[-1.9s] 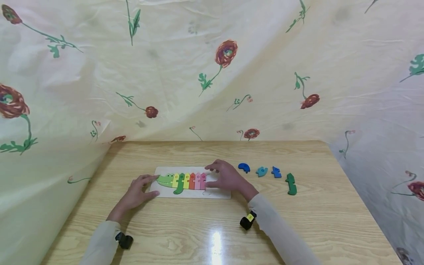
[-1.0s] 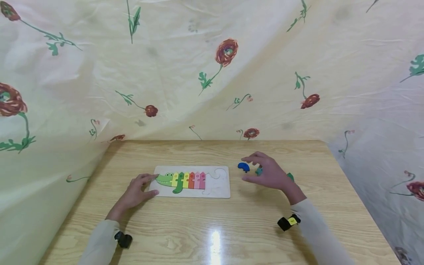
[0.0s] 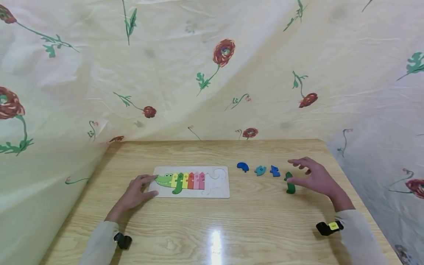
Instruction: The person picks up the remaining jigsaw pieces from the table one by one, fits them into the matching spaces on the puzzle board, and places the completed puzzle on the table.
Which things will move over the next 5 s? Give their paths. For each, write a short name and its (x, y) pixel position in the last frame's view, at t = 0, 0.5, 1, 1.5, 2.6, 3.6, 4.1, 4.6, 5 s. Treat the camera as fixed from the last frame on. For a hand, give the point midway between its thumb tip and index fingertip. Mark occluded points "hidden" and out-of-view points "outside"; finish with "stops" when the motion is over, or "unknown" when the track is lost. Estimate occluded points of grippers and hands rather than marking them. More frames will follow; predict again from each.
dark green crocodile leg puzzle piece: (290, 184) (290, 184) (290, 184) (290, 182) (291, 182) (272, 172) (260, 171) (251, 166) (243, 166)
right hand: (295, 171) (298, 177) (298, 180) (297, 182) (296, 182) (277, 173) (266, 170) (256, 167) (250, 168)

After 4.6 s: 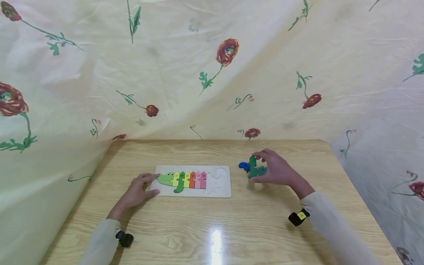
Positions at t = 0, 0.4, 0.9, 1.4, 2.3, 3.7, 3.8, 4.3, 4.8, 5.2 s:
dark green crocodile leg puzzle piece: (253, 167) (246, 167) (237, 168) (228, 172) (216, 176) (209, 181) stops
right hand: (258, 168) (251, 168) (243, 169) (233, 172) (222, 176) (214, 182) stops

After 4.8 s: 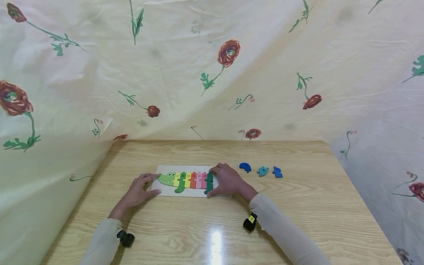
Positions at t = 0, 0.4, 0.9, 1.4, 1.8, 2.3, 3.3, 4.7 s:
right hand: (215, 184) (215, 182) (229, 172) (258, 167) (274, 167) (283, 170) stops

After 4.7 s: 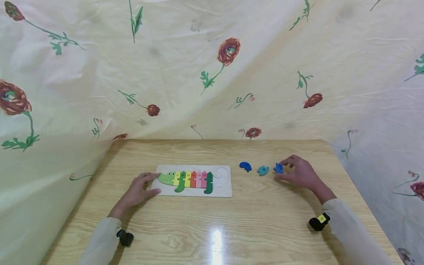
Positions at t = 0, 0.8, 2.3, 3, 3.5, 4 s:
blue notched puzzle piece: (279, 169) (264, 165) (230, 169) (221, 175) (218, 178) (216, 179)
right hand: (284, 171) (270, 169) (235, 173) (226, 178) (223, 181) (222, 182)

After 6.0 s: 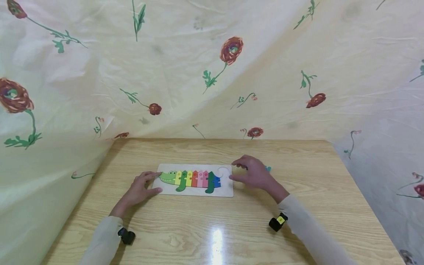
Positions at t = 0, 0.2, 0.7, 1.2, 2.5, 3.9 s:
right hand: (238, 171) (246, 168) (262, 166) (272, 168) stops

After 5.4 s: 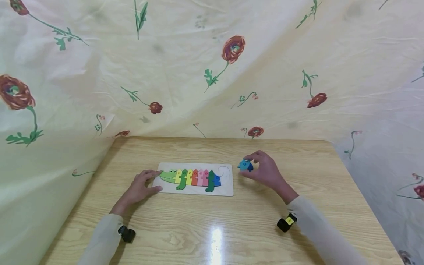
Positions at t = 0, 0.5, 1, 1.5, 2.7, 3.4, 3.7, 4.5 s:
light blue puzzle piece: (244, 165) (235, 169) (230, 172) (227, 174) (225, 177) stops
right hand: (249, 167) (240, 170) (235, 174) (232, 176) (229, 179) (231, 178) (240, 171) (255, 164)

